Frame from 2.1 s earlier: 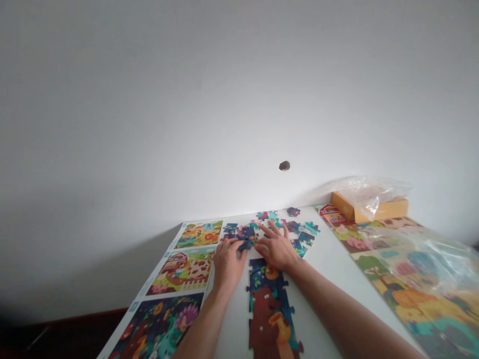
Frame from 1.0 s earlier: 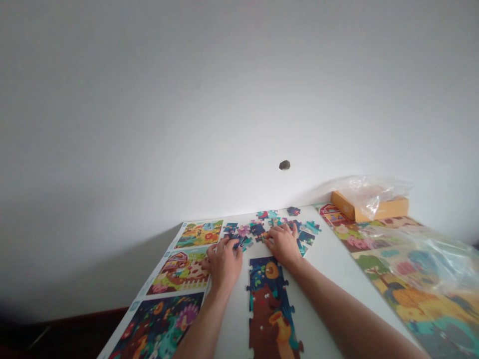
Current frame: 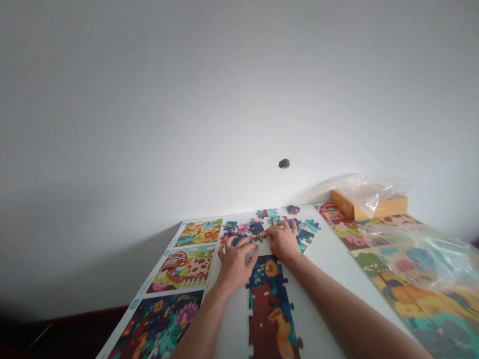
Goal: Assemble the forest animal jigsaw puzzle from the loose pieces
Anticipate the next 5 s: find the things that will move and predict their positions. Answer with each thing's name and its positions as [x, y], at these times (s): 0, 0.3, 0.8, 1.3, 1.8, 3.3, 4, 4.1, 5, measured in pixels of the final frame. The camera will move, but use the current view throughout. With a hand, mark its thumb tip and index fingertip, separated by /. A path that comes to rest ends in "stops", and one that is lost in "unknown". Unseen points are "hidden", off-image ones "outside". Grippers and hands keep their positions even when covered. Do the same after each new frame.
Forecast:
dark puzzle piece with orange pattern: [258, 234] [258, 235] [258, 237] [260, 239] [284, 256] [293, 279] stops
left hand: [253, 256]/[258, 250] [253, 257]/[259, 249] [252, 259]/[260, 248] [249, 251]/[251, 235] [255, 255]/[260, 256] [267, 285]/[284, 284] [267, 285]/[283, 280] [267, 285]/[283, 280] [240, 246]/[238, 240]
right hand: [269, 236]/[264, 237] [261, 239]/[262, 236] [261, 240]/[264, 239] [265, 244]/[259, 234] [286, 247]/[276, 242] [295, 268]/[288, 267] [293, 273]/[285, 271] [292, 273]/[286, 272] [298, 244]/[293, 241]

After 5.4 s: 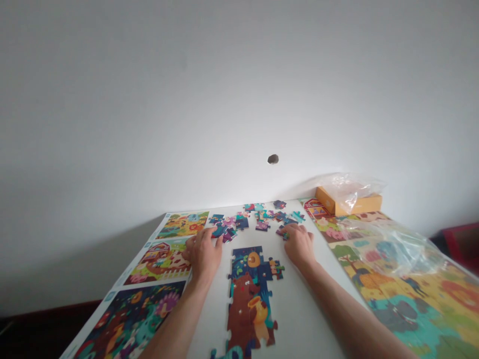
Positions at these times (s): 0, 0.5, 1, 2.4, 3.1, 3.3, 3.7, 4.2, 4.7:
dark blue puzzle piece: hidden hidden [219, 234] [245, 238] [257, 243] [256, 243] [256, 243] [255, 243] [269, 247]
left hand: [218, 237]/[218, 229] [216, 237]/[215, 231] [219, 240]/[218, 234] [239, 240]/[240, 228] [246, 244]/[251, 238] [247, 245]/[251, 240] [247, 245]/[250, 241] [247, 245]/[252, 236] [251, 259]/[257, 250]
right hand: [291, 239]/[280, 231] [276, 234]/[279, 222] [277, 235]/[277, 226] [279, 224]/[276, 239] [262, 242]/[265, 248] [263, 239]/[264, 247] [263, 238]/[264, 245] [262, 243]/[261, 240] [276, 240]/[269, 239]

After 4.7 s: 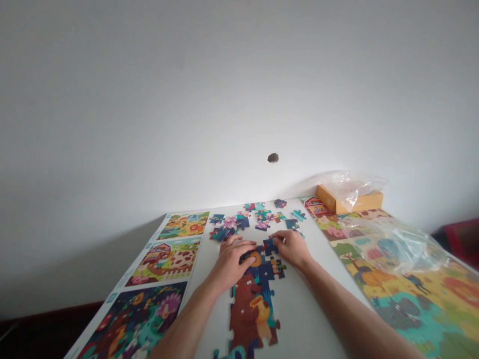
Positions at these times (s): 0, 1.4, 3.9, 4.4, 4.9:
dark blue puzzle piece: [270, 246] [275, 237] stops
right hand: [277, 239]/[270, 238] [282, 232]/[281, 233] unknown

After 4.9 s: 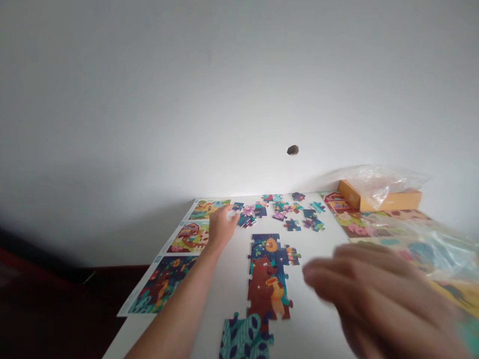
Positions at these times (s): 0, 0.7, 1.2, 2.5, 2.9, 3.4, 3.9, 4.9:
purple puzzle piece: [248, 220] [248, 220] [247, 222] [281, 236] [284, 235] [286, 232] stops
blue and teal puzzle piece: [238, 219] [234, 218] hidden [233, 221] [231, 220] [239, 222] [248, 224] [242, 222]
left hand: [239, 215]/[236, 207] [236, 221]/[235, 212] [247, 226]/[247, 218] [268, 261]/[270, 237] [247, 228]/[247, 220] [246, 228]/[250, 221] [253, 228]/[254, 214] [243, 226]/[241, 214]
right hand: [311, 272]/[294, 265] [290, 226]/[288, 230] [291, 224]/[290, 230] [284, 231]/[281, 226] [286, 230]/[283, 226] [288, 228]/[285, 223] stops

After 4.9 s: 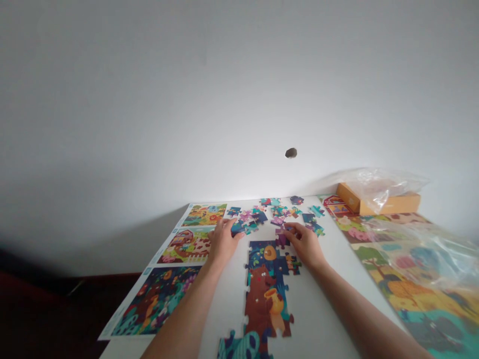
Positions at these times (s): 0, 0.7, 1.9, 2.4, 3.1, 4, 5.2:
dark blue puzzle piece: hidden hidden [287, 231] [290, 240] [290, 240] hidden [288, 240]
purple puzzle piece: [284, 236] [283, 236] [277, 221] stops
turquoise puzzle piece: [317, 210] [317, 210] [317, 210] [317, 209] [317, 223] [272, 245] [244, 231]
left hand: [240, 232]/[237, 219] [236, 226]/[235, 216] [248, 234]/[249, 226] [251, 237]/[251, 228] [259, 246]/[266, 238] [268, 254]/[270, 232] [243, 235]/[238, 224]
right hand: [287, 231]/[284, 226] [286, 231]/[284, 226] [295, 234]/[295, 224] [315, 225]/[314, 213] [316, 226]/[319, 219] [280, 236]/[279, 232] [294, 238]/[288, 226]

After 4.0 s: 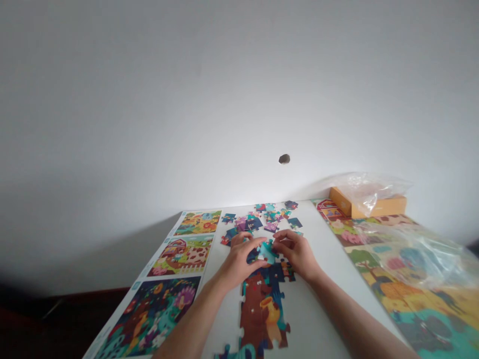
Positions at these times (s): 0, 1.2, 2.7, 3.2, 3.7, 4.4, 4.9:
dark blue puzzle piece: hidden [284, 245] [286, 241] [280, 242] [277, 259] [283, 291] [281, 290]
turquoise puzzle piece: [267, 252] [239, 238] [239, 236] hidden hidden hidden hidden
left hand: [264, 261]/[265, 239] [239, 242]/[234, 232] [237, 241]/[232, 231] [256, 260]/[260, 247] [263, 283]/[267, 264] [259, 280]/[266, 261] [259, 278]/[266, 261]
right hand: [275, 242]/[275, 238] [289, 243]/[284, 232] [289, 235]/[290, 239] [287, 240]/[287, 243] [284, 253]/[283, 256] [291, 280]/[279, 278] [289, 280]/[278, 276]

